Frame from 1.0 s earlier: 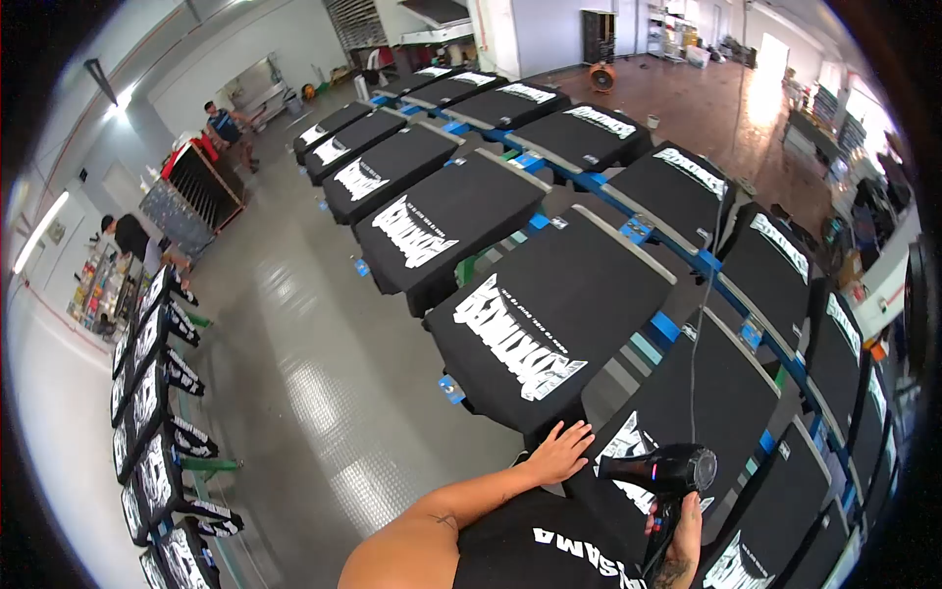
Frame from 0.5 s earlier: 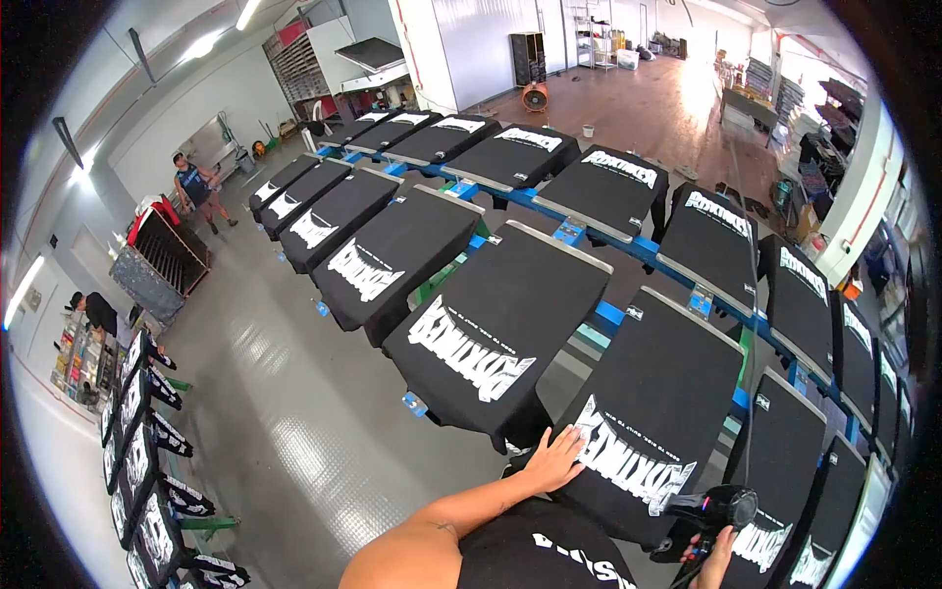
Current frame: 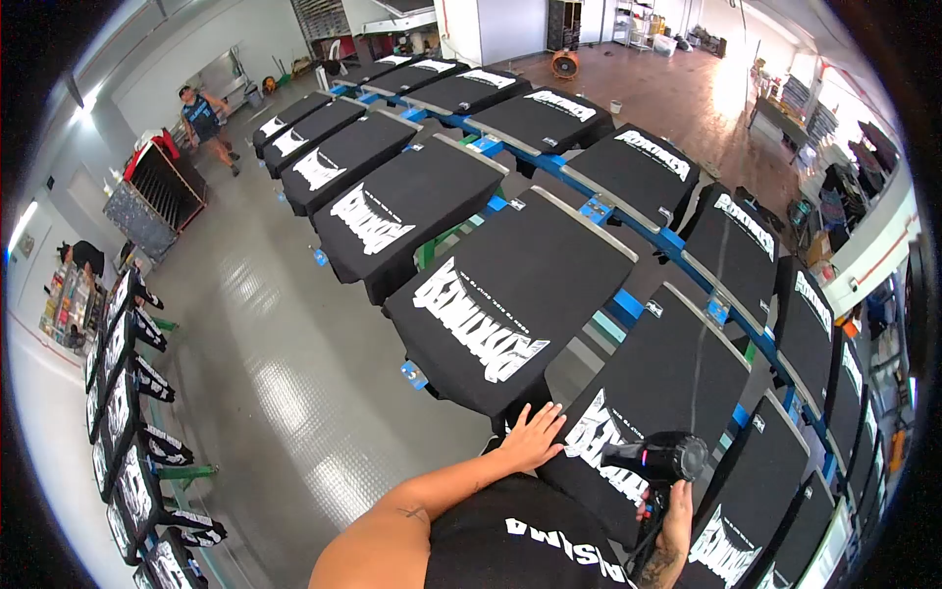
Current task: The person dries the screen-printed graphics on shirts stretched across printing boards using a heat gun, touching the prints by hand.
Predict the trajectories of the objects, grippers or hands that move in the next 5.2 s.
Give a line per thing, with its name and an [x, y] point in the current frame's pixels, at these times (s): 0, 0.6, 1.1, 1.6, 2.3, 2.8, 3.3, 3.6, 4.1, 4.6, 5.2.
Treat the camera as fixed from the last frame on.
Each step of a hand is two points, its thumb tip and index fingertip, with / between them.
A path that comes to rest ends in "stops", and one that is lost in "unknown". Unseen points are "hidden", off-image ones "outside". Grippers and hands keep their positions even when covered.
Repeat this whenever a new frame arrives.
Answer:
black hair-dryer-style heat gun: [662, 458] [648, 404] [721, 479] [705, 573] [691, 564] [644, 469] [632, 439] [689, 488] [654, 476] [710, 537] [714, 542]
left hand: [561, 447]/[564, 417] [558, 431]/[562, 403] [589, 445]/[595, 415] [594, 519]/[611, 492] [573, 499]/[585, 470] [519, 410]/[526, 381] [523, 348]/[524, 318] [534, 338]/[529, 304] [525, 368]/[516, 336] [569, 482]/[570, 452] [578, 475]/[581, 442]
right hand: [681, 478]/[668, 474] [668, 422]/[654, 417] [728, 500]/[715, 495] outside/[685, 588] [701, 586]/[683, 569] [659, 493]/[646, 484] [649, 465]/[628, 462] [683, 508]/[684, 501] [654, 503]/[656, 484] [706, 556]/[710, 535] [708, 561]/[713, 543]

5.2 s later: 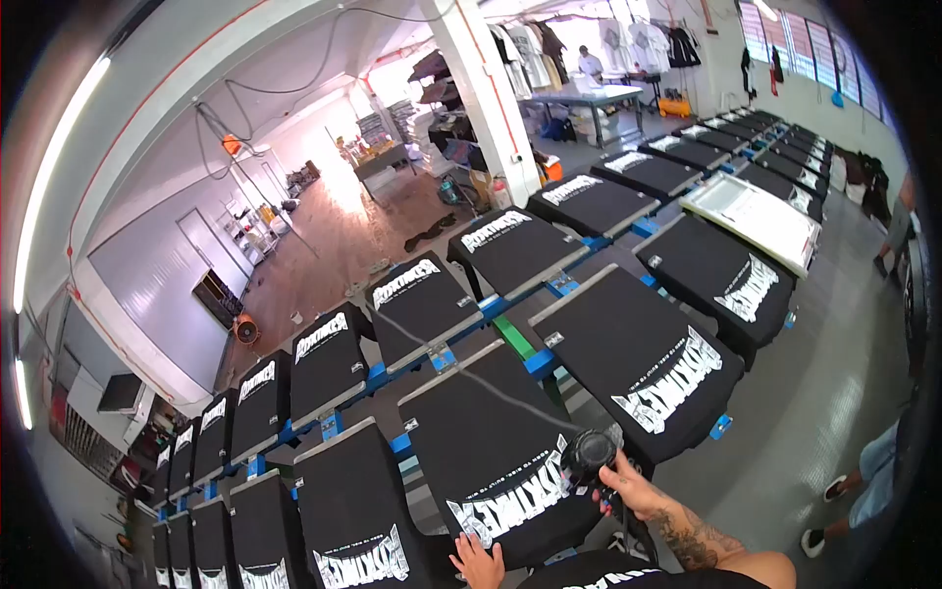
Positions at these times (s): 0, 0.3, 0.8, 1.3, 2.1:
black hair-dryer-style heat gun: [587, 456] [487, 505] [441, 512] [522, 491] [572, 455]
left hand: [501, 547]/[473, 537] [474, 549]/[449, 536] [455, 567]/[432, 553] [490, 540]/[468, 527] [506, 532]/[481, 523]
right hand: [598, 471]/[598, 450] [504, 509]/[502, 509] [448, 519]/[455, 510] [534, 503]/[532, 488] [587, 463]/[582, 445]

